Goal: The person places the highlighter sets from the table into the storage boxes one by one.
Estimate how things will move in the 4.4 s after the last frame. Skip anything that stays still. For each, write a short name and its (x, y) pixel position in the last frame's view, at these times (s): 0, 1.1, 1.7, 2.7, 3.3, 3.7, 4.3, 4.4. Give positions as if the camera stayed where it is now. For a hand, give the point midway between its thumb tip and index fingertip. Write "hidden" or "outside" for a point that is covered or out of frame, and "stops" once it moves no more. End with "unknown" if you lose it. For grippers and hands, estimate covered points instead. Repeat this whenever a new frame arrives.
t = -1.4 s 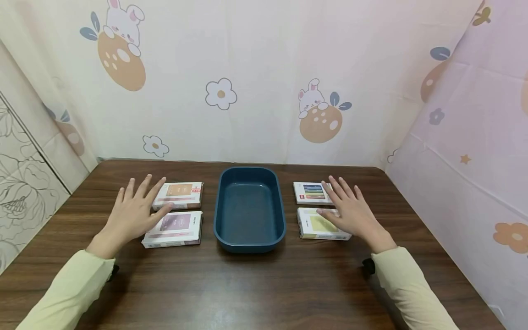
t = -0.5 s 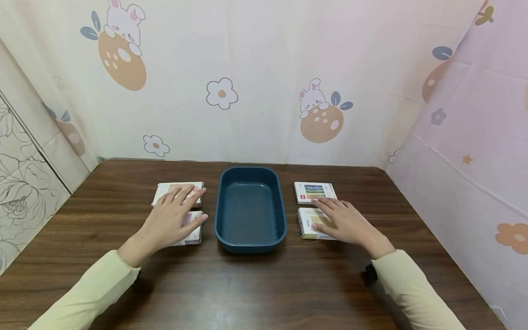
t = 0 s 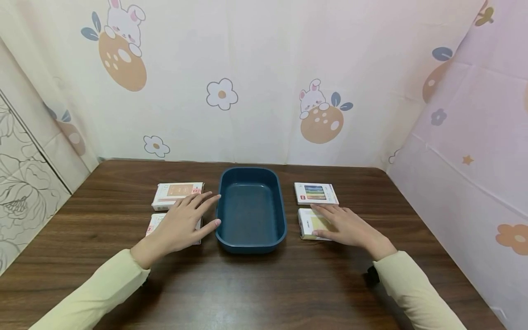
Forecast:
yellow-green highlighter box: (322, 224) (322, 223) (321, 216) (300, 193) (277, 187) (264, 186) (252, 188) (252, 189)
right hand: (321, 220) (321, 226) (320, 218) (299, 194) (275, 187) (261, 186) (248, 189) (248, 189)

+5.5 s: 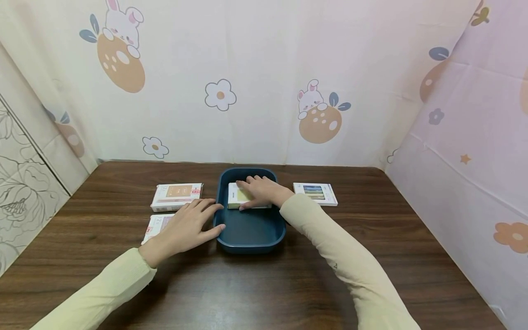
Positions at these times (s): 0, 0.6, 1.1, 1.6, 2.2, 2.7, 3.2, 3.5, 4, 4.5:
right hand: (245, 195) (244, 196) (247, 193) (252, 188) (273, 181) (295, 180) (311, 188) (313, 190) stops

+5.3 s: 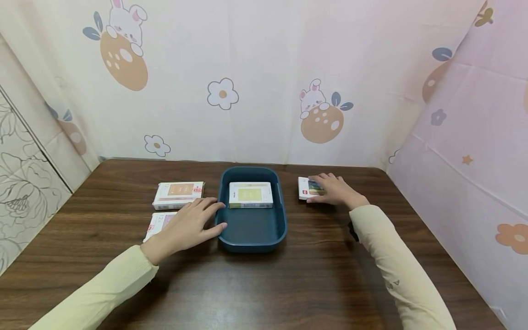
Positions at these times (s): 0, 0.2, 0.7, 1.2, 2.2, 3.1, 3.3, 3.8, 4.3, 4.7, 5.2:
multicolor striped highlighter box: (318, 189) (317, 187) (310, 182) (295, 181) (255, 188) (251, 190) stops
right hand: (317, 189) (317, 187) (310, 183) (294, 182) (253, 188) (248, 190) (248, 191) (248, 190) (257, 184) (268, 185) (279, 199)

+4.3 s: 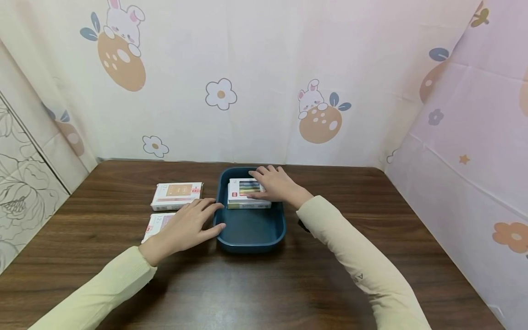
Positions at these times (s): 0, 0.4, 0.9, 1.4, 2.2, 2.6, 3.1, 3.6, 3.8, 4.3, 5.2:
purple highlighter box: (162, 225) (162, 225) (162, 225) (162, 225) (162, 225) (162, 225) (162, 225) (162, 225) (176, 227) (175, 227) (175, 221)
left hand: (230, 217) (231, 217) (230, 217) (230, 217) (229, 215) (216, 211) (205, 221) (198, 226) (196, 229) (197, 230) (197, 223)
right hand: (256, 184) (266, 185) (277, 199) (282, 210) stops

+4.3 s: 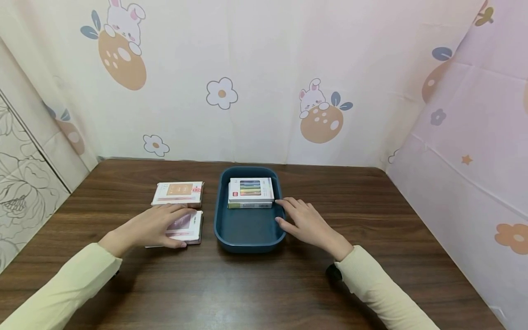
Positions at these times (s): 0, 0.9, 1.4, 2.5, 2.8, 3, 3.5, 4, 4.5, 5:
purple highlighter box: (175, 228) (175, 222) (183, 210) (226, 205) (236, 204) (242, 205) (245, 210) (245, 214) (246, 218) (246, 219)
left hand: (197, 229) (198, 223) (207, 212) (252, 208) (263, 207) (268, 207) (270, 211) (271, 216) (272, 221) (272, 222)

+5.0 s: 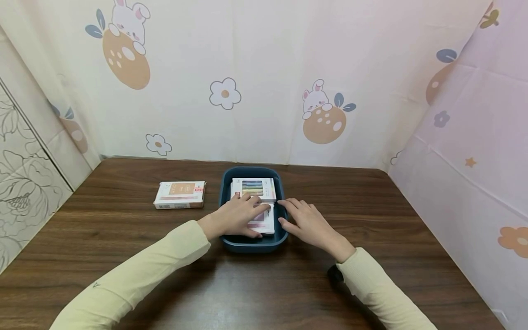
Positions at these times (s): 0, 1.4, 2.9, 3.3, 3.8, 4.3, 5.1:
left hand: (275, 222) (271, 217) (210, 188) (202, 191) (199, 194) stops

